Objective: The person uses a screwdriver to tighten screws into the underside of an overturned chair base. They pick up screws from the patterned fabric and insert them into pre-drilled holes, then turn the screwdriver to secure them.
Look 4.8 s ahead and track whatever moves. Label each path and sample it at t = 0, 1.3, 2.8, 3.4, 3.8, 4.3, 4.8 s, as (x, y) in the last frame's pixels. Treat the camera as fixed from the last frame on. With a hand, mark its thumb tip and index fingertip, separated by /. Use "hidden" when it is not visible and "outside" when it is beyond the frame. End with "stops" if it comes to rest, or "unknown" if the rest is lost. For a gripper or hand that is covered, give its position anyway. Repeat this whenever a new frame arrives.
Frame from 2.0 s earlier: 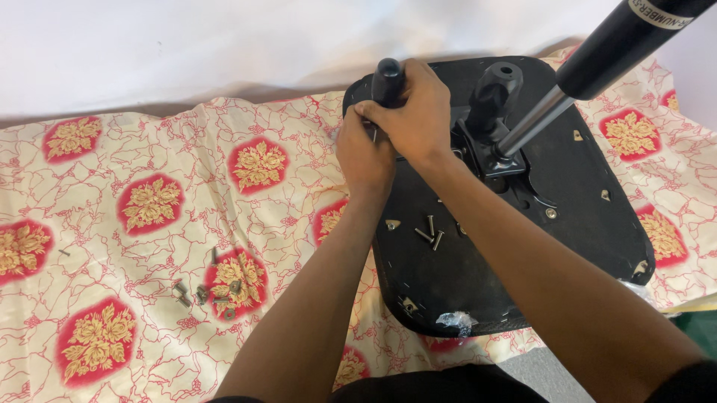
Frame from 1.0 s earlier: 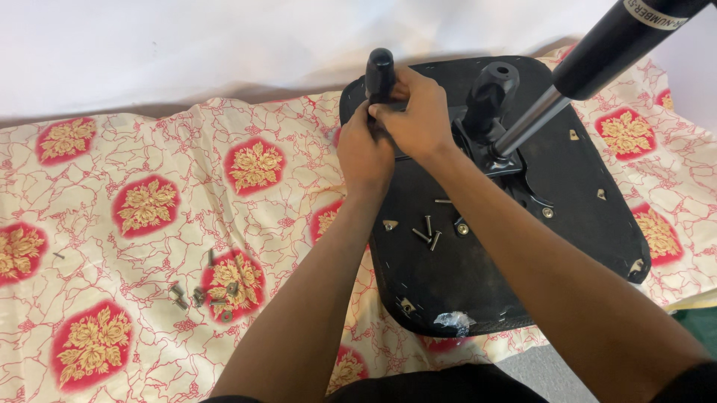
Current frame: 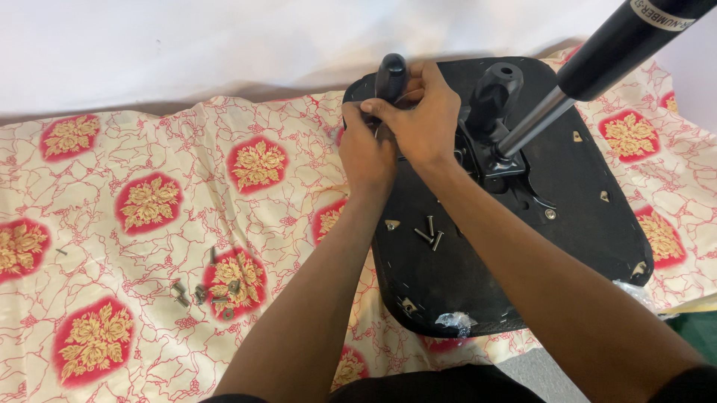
left hand: (388, 117)/(369, 111) (386, 119)/(376, 109) (386, 120)/(375, 106) (396, 120)/(373, 97) (393, 118)/(378, 112) (388, 122)/(374, 111) (389, 119)/(374, 102)

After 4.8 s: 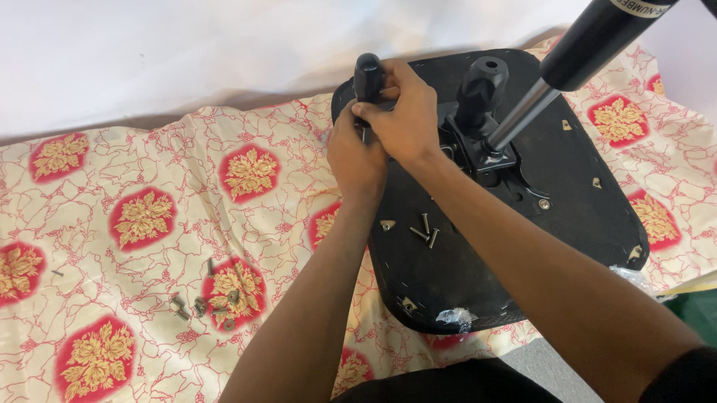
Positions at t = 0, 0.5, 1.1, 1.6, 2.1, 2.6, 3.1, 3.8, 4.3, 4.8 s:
left hand: (376, 119)/(360, 102) (370, 122)/(361, 99) (377, 115)/(366, 104) (380, 120)/(365, 119) (382, 122)/(361, 102) (373, 125)/(365, 107) (377, 122)/(365, 119) (374, 120)/(364, 121) (376, 117)/(362, 102) (374, 121)/(365, 109)
right hand: (356, 109)/(371, 75) (357, 110)/(364, 69) (356, 107)/(369, 67) (355, 107)/(383, 84) (356, 117)/(377, 84) (365, 114)/(372, 86) (357, 116)/(378, 101) (356, 117)/(375, 91) (355, 114)/(373, 79) (358, 110)/(370, 79)

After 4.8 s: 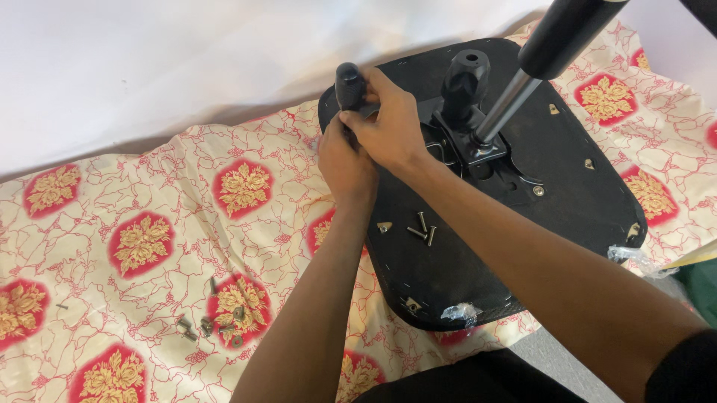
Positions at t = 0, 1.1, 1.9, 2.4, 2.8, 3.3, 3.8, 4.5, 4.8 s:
black-handled screwdriver: (350, 95) (346, 96) (359, 91) (356, 92) (364, 88) (367, 81) (360, 92) (363, 101) (357, 104)
left hand: (360, 125)/(351, 114) (360, 125)/(346, 118) (358, 132)/(351, 110) (366, 135)/(354, 132) (364, 152)/(351, 144) (358, 158)/(352, 154) (351, 158)/(353, 158) (337, 162)/(348, 146) (336, 161)/(348, 146)
right hand: (343, 117)/(352, 84) (338, 122)/(356, 91) (352, 116)/(361, 98) (344, 116)/(364, 84) (347, 107)/(373, 86) (348, 101)/(369, 53) (360, 101)/(354, 57) (355, 106)/(359, 71) (341, 109)/(354, 74)

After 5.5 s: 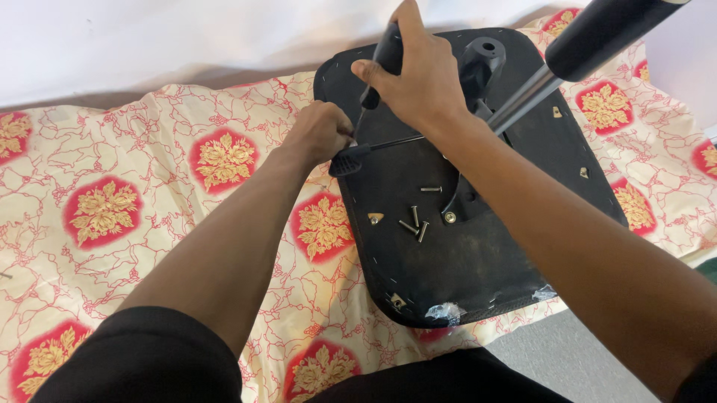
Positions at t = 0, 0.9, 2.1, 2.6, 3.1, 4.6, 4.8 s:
black-handled screwdriver: (380, 72) (356, 80) (451, 97) (470, 154) (468, 167) (486, 233) (499, 236)
metal screw: (409, 227) (409, 227) (409, 227) (409, 227) hidden (422, 294) (421, 294)
left hand: (346, 140)/(351, 134) (345, 136)/(348, 136) (350, 97)/(333, 116) (415, 236)/(408, 220) (415, 228)/(437, 222) (420, 290)/(425, 281) (420, 291)/(424, 283)
right hand: (355, 65)/(394, 31) (352, 89)/(348, 53) (475, 45)/(494, 33) (461, 114)/(464, 94) (445, 137)/(449, 127) (478, 222)/(481, 198) (490, 227)/(496, 196)

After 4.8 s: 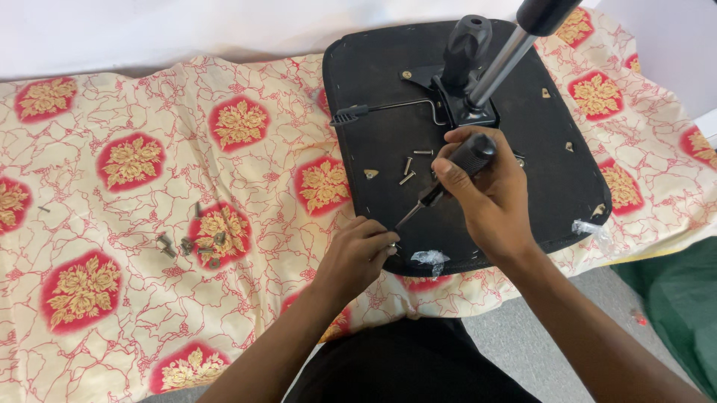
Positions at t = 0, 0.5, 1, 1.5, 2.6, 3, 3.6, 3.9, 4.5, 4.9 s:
black-handled screwdriver: (450, 176) (459, 185) (439, 186) (436, 190) (438, 198) (439, 192) (443, 193) (437, 195) (446, 197) (458, 200)
left hand: (392, 249)/(396, 240) (391, 249)/(394, 239) (396, 244)/(393, 233) (403, 245)/(390, 236) (401, 247)/(397, 238) (402, 247)/(397, 238) (400, 242)/(401, 237) (396, 243)/(397, 235) (404, 236)/(395, 236) (393, 238)/(394, 232)
right hand: (441, 164)/(450, 140) (452, 178)/(458, 148) (429, 186)/(446, 135) (418, 196)/(433, 149) (414, 211)/(430, 157) (425, 211)/(429, 159) (433, 213)/(422, 153) (442, 216)/(420, 175) (415, 210)/(447, 179) (449, 230)/(433, 190)

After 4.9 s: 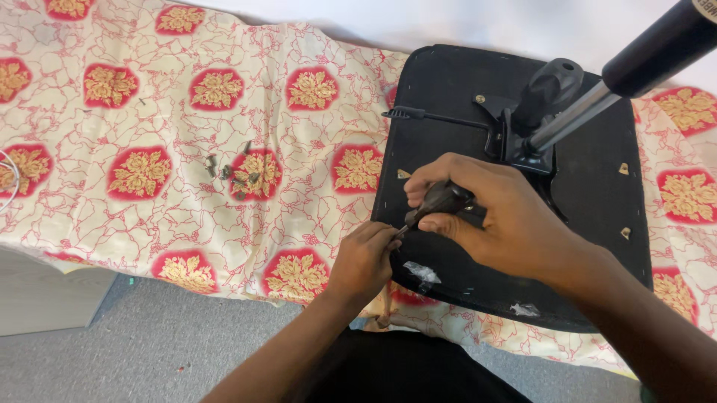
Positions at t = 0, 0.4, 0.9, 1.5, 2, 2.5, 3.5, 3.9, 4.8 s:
black-handled screwdriver: (432, 205) (434, 192) (425, 188) (423, 169) (428, 167) (432, 170) (424, 184) (439, 197) (427, 206)
left hand: (395, 241)/(397, 235) (400, 240)/(393, 240) (399, 243)/(395, 237) (403, 242)/(399, 236) (400, 244)/(396, 238) (402, 246)/(397, 240) (392, 248)/(398, 241) (404, 253)/(396, 246) (396, 263)/(389, 250)
right hand: (415, 230)/(411, 186) (409, 196)/(426, 160) (420, 203)/(408, 157) (419, 185)/(409, 130) (421, 184)/(415, 131) (424, 186)/(420, 133) (428, 198)/(411, 163) (412, 203)/(452, 176) (401, 230)/(422, 192)

